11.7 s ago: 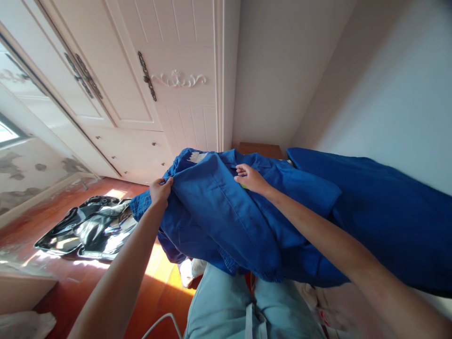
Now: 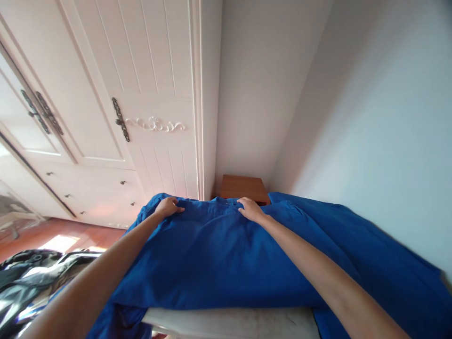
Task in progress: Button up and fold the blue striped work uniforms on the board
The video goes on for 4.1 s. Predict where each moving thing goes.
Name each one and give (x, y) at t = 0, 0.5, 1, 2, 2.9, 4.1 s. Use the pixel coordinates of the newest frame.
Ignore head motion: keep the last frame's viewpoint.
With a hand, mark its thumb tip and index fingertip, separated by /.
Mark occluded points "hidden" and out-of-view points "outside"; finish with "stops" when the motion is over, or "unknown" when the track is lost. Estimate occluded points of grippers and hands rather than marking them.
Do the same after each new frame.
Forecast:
blue work uniform with neon stripe: (222, 254) (228, 251) (237, 260) (243, 248) (238, 245) (235, 248)
left hand: (184, 207)/(179, 204) (184, 197)/(180, 194) (219, 230)/(218, 217) (211, 206)/(206, 203) unknown
right hand: (240, 210)/(236, 204) (252, 204)/(248, 203) (221, 230)/(221, 218) (292, 226)/(295, 219) (281, 211)/(286, 200) (236, 241)/(240, 225)

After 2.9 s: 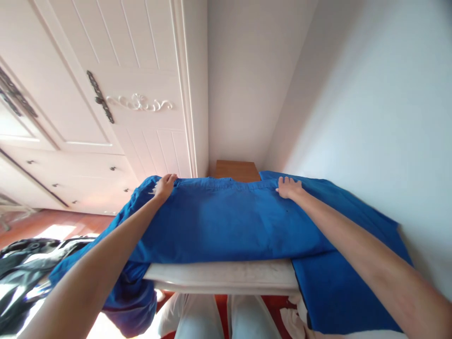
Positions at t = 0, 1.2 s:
right hand: (269, 185)/(274, 176) (226, 211)/(230, 198)

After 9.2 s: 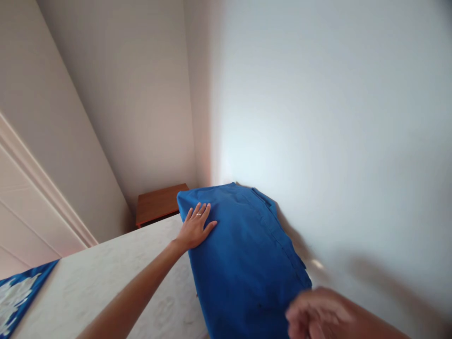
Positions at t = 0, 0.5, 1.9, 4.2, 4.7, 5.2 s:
blue work uniform with neon stripe: (244, 264) (245, 272) (118, 285) stops
blue work jacket with white patches: (20, 297) (20, 297) outside outside outside outside
right hand: (291, 318)/(277, 304) (259, 240)/(254, 221) outside outside outside outside

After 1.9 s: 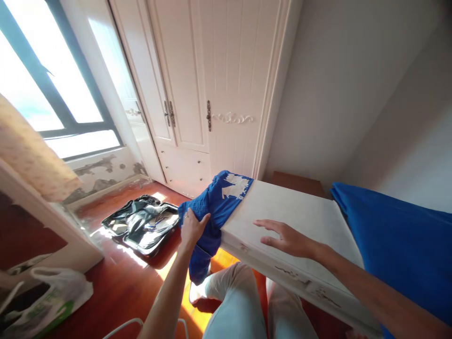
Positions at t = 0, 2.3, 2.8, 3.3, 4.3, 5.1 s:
blue work jacket with white patches: (213, 209) (243, 235) (243, 231) (228, 193) (326, 164) (315, 241)
right hand: (260, 240)/(252, 224) (223, 184)/(225, 182) (221, 174)/(226, 175) (273, 114)/(272, 121) unknown

